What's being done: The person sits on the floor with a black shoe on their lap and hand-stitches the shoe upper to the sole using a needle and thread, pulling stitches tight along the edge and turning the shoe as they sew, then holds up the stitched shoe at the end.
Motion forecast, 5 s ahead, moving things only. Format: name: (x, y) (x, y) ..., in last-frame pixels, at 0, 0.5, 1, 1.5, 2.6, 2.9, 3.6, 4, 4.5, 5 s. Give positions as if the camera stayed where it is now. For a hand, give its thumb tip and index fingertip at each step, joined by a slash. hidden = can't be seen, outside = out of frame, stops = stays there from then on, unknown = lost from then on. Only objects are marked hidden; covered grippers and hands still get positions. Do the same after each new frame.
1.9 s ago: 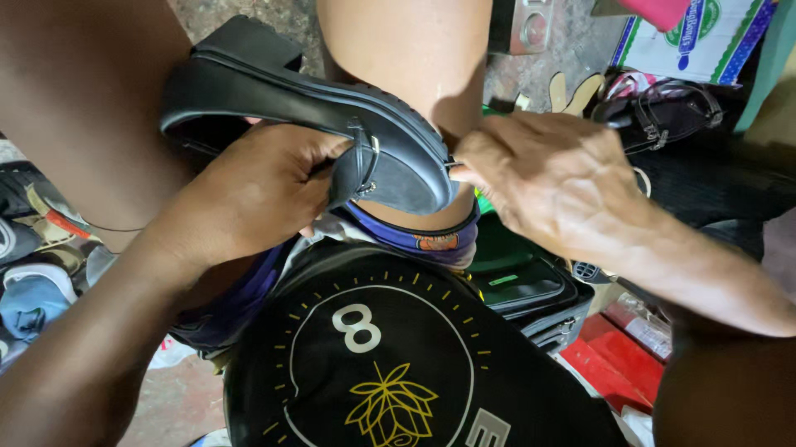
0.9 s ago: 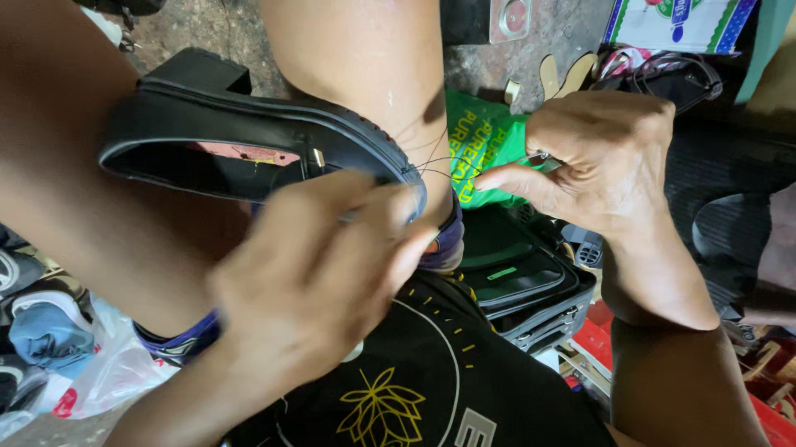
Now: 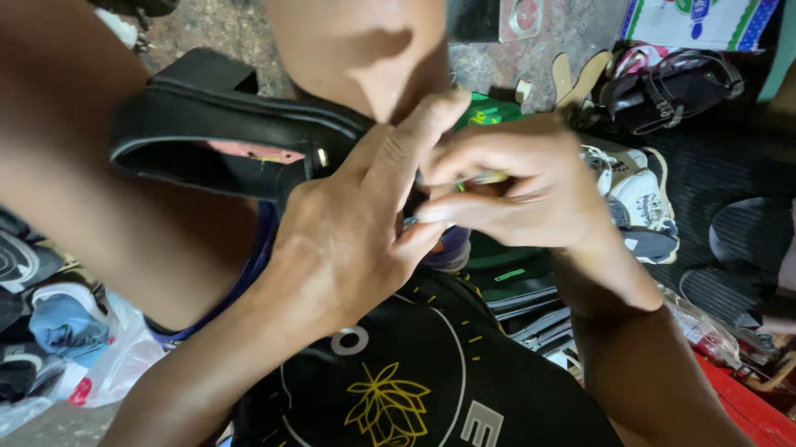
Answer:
wooden-handled stitching awl: (488, 180) (490, 175) (493, 169) (497, 162) (453, 170) (438, 172) (441, 170) (482, 185) (482, 179) (440, 164)
black sewing thread: (429, 189) (434, 172) (428, 157) (420, 152) (290, 219) (169, 230) (55, 239) (72, 233) (78, 227) (64, 219)
left hand: (447, 217)/(449, 90) (441, 228)/(428, 82) (448, 221)/(424, 73) (268, 237)/(253, 187) (272, 243)/(223, 289) (38, 260)/(49, 279) (245, 207)/(246, 197) (268, 194)/(232, 201) (247, 190)/(235, 191) (293, 182)/(258, 210)
right hand: (440, 199)/(450, 187) outside (502, 173)/(498, 155) (468, 190)/(471, 134) (390, 202)/(416, 138) (380, 205)/(402, 135) (385, 210)/(401, 141) (451, 243)/(449, 127) (438, 198)/(451, 182) (397, 166)/(426, 186)

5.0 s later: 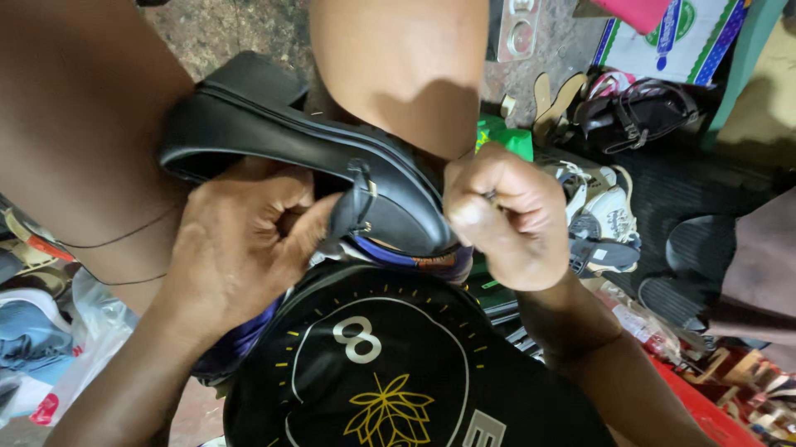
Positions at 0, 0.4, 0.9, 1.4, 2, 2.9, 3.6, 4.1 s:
wooden-handled stitching awl: (490, 196) (440, 140) (444, 187) (447, 226) (442, 210) (482, 200) (503, 184) (496, 187)
black sewing thread: (124, 236) (99, 243) (141, 257) hidden hidden hidden hidden (276, 208)
left hand: (336, 201)/(297, 226) (313, 187)/(283, 208) (388, 224)/(379, 227) (385, 236)/(383, 222) (399, 235)/(389, 201) (127, 291)/(144, 291) (176, 198)/(155, 190) (236, 217)/(259, 222)
right hand: (455, 197)/(471, 214) (415, 154)/(438, 187) (519, 185)/(506, 163) (474, 240)/(455, 218) (486, 229)/(460, 208) (448, 195)/(451, 197) (482, 193)/(463, 178) (471, 194)/(461, 182)

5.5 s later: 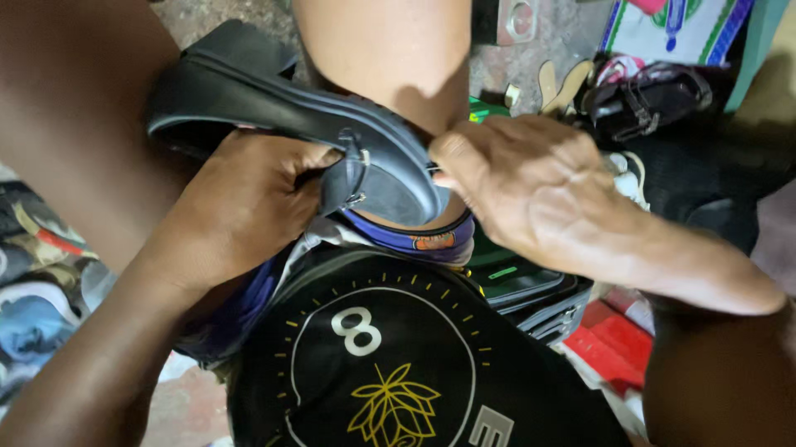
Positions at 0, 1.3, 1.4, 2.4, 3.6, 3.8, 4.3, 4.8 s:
wooden-handled stitching awl: (438, 170) (558, 153) (540, 155) hidden (486, 172) (486, 169) (483, 155) (476, 159)
black sewing thread: hidden (470, 170) (466, 134) (448, 141) hidden hidden (458, 143) (191, 215)
left hand: (328, 183)/(342, 173) (475, 171)/(478, 147) (459, 156)/(456, 137) (472, 232)/(464, 63) (315, 202)/(325, 196) (324, 186)/(339, 174) (315, 201)/(314, 185) (83, 232)/(81, 271)
right hand: (452, 177)/(463, 162) (488, 189)/(543, 158) (497, 213)/(515, 148) (668, 44)/(659, 43) (432, 226)/(456, 139) (420, 219)/(445, 143) (420, 206)/(441, 131) (417, 207)/(436, 133)

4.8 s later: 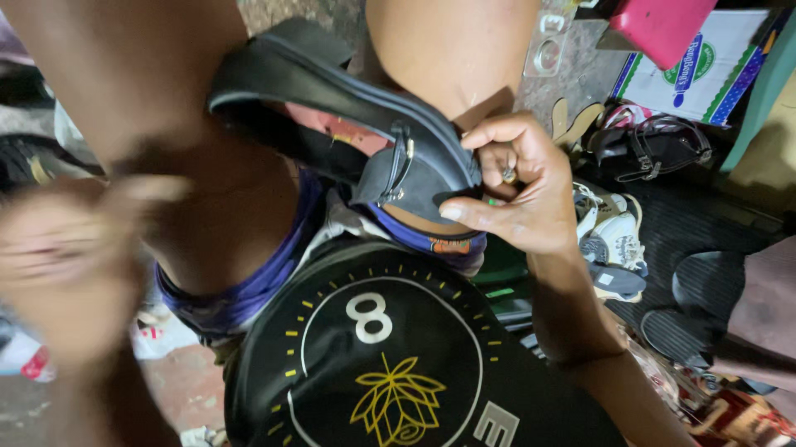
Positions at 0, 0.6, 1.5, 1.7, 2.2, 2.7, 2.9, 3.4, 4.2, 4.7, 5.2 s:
black heeled loafer: (346, 118) (341, 116) (361, 108) (357, 106) (346, 102) (354, 111) (370, 117) (363, 122) (354, 108) (337, 103) (356, 121)
wooden-handled stitching awl: (509, 173) (497, 171) (516, 187) (553, 184) (477, 142) (496, 124) (573, 127) (472, 206) (466, 180) (452, 185) (529, 171)
black sewing thread: (224, 190) (145, 189) (164, 181) (177, 182) (167, 162) (157, 166) (186, 176) (186, 176) (186, 176) (186, 176) (201, 215)
left hand: (142, 187)/(132, 225) (297, 191)/(290, 165) (346, 157)/(298, 182) (345, 163)/(341, 158) (378, 163)/(355, 159) (371, 161)/(353, 163) (433, 189)/(420, 177) (416, 212)/(416, 199) (426, 198)/(422, 161) (416, 198)/(404, 156) (94, 234)/(72, 240)
right hand: (446, 210)/(475, 144) (440, 209)/(468, 140) (468, 229)/(481, 164) (507, 194)/(517, 185) (442, 143)/(469, 167) (464, 104)/(476, 144) (594, 77)/(555, 81) (501, 220)/(487, 196) (512, 201)/(487, 179) (474, 191)/(473, 189) (494, 179)/(493, 171)

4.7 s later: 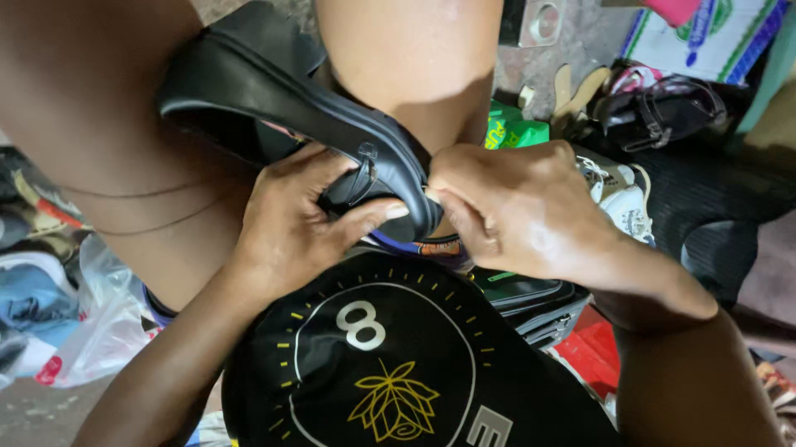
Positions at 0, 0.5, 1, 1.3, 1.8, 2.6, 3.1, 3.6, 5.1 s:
black heeled loafer: (298, 119) (324, 132) (325, 132) (323, 128) (323, 137) (316, 129) (310, 128) (308, 130) (359, 141)
wooden-handled stitching awl: (430, 192) (510, 176) (513, 177) (507, 178) (512, 173) (479, 191) (435, 193) (432, 194) hidden
black sewing thread: (143, 214) (184, 230) (98, 243) (111, 251) (128, 264) hidden hidden hidden (495, 175)
left hand: (391, 211)/(375, 169) (75, 262)/(56, 268) (256, 242)/(237, 244) (221, 193)/(220, 210) (287, 238)/(266, 239) (345, 185)/(366, 165) (357, 189)/(381, 175) (360, 192)/(372, 177) (481, 208)/(505, 186)
right hand: (454, 197)/(452, 197) (474, 185)/(472, 177) (478, 184)/(471, 173) (477, 189)/(468, 173) (478, 182)/(470, 169) (460, 200)/(462, 186) (447, 205)/(455, 191) (445, 206)/(454, 192) (491, 213)/(547, 183)

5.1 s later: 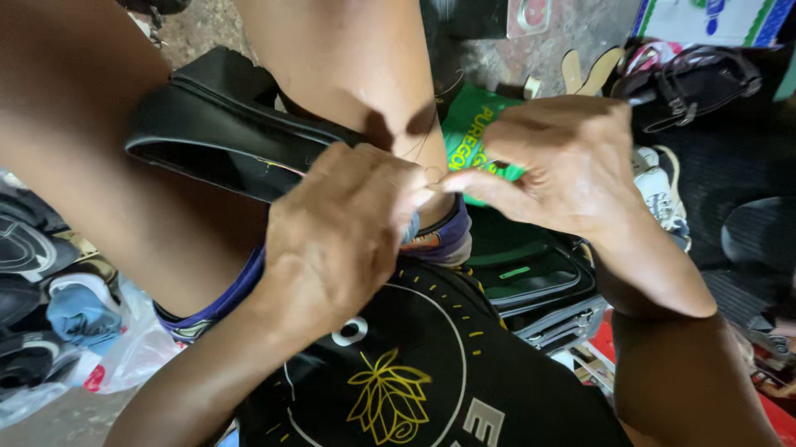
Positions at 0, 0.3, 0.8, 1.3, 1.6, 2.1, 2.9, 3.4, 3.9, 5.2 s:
black heeled loafer: (267, 137) (277, 131) (271, 127) (254, 140) (248, 138) (247, 139) (268, 134) (271, 137) (274, 133) (272, 140)
wooden-handled stitching awl: hidden (465, 179) (552, 119) (465, 182) hidden hidden (443, 181) (439, 178) (437, 173) (485, 159)
black sewing thread: (425, 159) (420, 157) (436, 172) (413, 183) (436, 163) (417, 153) (418, 193) (182, 212) (72, 241) (113, 240)
left hand: (410, 192)/(422, 167) (380, 194)/(385, 147) (362, 206)/(371, 130) (437, 241)/(406, 89) (433, 249)/(400, 90) (440, 237)/(397, 84) (293, 194)/(294, 191) (73, 221)/(74, 258) (195, 223)/(165, 193) (266, 197)/(263, 184)
right hand: (444, 201)/(503, 165) (426, 214)/(427, 183) (506, 157)/(514, 151) (438, 162)/(433, 161) outside (491, 176)/(479, 161) (385, 226)/(398, 155) (385, 226)/(394, 154) (384, 217)/(395, 148) (455, 173)/(462, 183)

